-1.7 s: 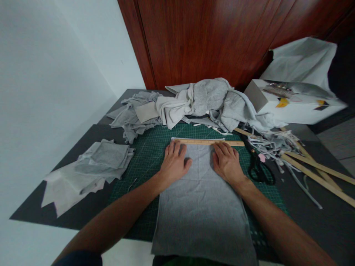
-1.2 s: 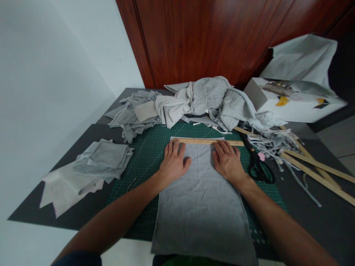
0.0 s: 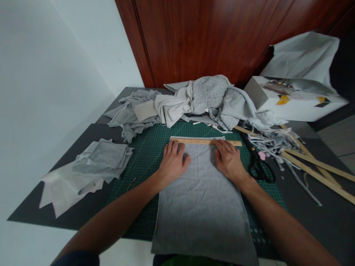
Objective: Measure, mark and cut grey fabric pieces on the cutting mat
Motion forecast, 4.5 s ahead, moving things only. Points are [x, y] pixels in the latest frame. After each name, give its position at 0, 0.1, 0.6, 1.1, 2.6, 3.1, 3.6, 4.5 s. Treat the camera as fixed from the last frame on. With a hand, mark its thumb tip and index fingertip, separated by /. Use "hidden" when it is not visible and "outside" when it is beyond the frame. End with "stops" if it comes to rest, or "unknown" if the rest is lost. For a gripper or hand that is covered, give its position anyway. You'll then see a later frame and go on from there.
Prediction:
left hand: [188, 156]/[185, 146] [185, 153]/[184, 145] [169, 145]/[171, 139] [170, 147]/[170, 142] [179, 149]/[181, 145] [184, 152]/[183, 143] stops
right hand: [216, 152]/[213, 142] [223, 148]/[218, 142] [231, 145]/[225, 139] [231, 150]/[226, 144] [218, 151]/[213, 146] [212, 153]/[211, 143] stops

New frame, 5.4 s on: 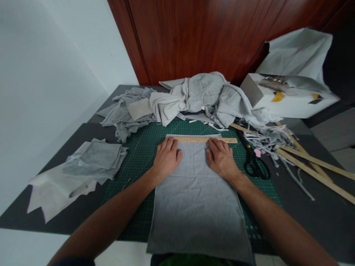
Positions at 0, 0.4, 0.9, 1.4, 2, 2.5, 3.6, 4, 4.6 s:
pink tailor's chalk: hidden hidden hidden hidden [247, 138] [243, 134] [205, 132] [177, 133] [168, 136]
left hand: [180, 151]/[178, 142] [184, 152]/[183, 142] [191, 151]/[186, 139] [191, 146]/[187, 140] [190, 147]/[187, 140] [190, 146]/[186, 140] [191, 150]/[187, 140] [194, 151]/[186, 140] [185, 153]/[180, 142]
right hand: [208, 151]/[207, 141] [208, 150]/[207, 141] [209, 149]/[208, 141] [243, 144]/[240, 142] [252, 143]/[248, 141] [247, 140]/[240, 133] [203, 133]/[206, 131] [175, 133]/[178, 133] [168, 136]/[168, 136]

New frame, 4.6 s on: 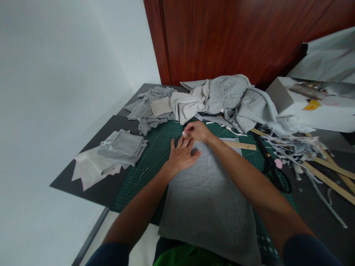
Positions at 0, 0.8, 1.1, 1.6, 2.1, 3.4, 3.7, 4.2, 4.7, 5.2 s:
pink tailor's chalk: [184, 134] [182, 133] [186, 133] [187, 134] [190, 133] [202, 136] [204, 135] [208, 136] [212, 137] [214, 136]
left hand: [199, 151]/[195, 140] [198, 150]/[195, 141] [198, 150]/[194, 140] [198, 150]/[194, 140] [199, 149]/[195, 139] [206, 148]/[201, 142] [208, 149]/[203, 142] [208, 148]/[205, 143] [210, 150]/[208, 143] [213, 148]/[212, 144]
right hand: [184, 133]/[184, 134] [184, 133]/[183, 134] [186, 133]/[185, 134] [188, 133]/[187, 134] [192, 134]/[190, 135] [202, 135]/[201, 136] [204, 136]/[203, 136] [208, 136]/[207, 137] [212, 136]/[211, 137] [215, 137]/[213, 138]

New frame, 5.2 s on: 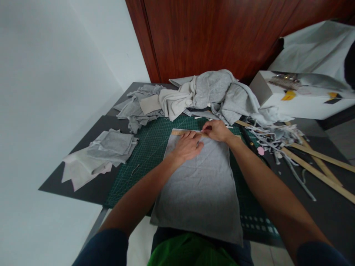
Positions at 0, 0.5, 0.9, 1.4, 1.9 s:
pink tailor's chalk: [202, 131] [205, 131] [207, 132] [209, 131] [213, 132]
left hand: [201, 142]/[201, 138] [206, 142]/[205, 140] [209, 145]/[208, 139] [209, 145]/[210, 139] [210, 146]/[212, 138]
right hand: [203, 132]/[202, 132] [206, 131]/[205, 132] [209, 131]/[207, 132] [211, 131]/[209, 133] [216, 132]/[213, 133]

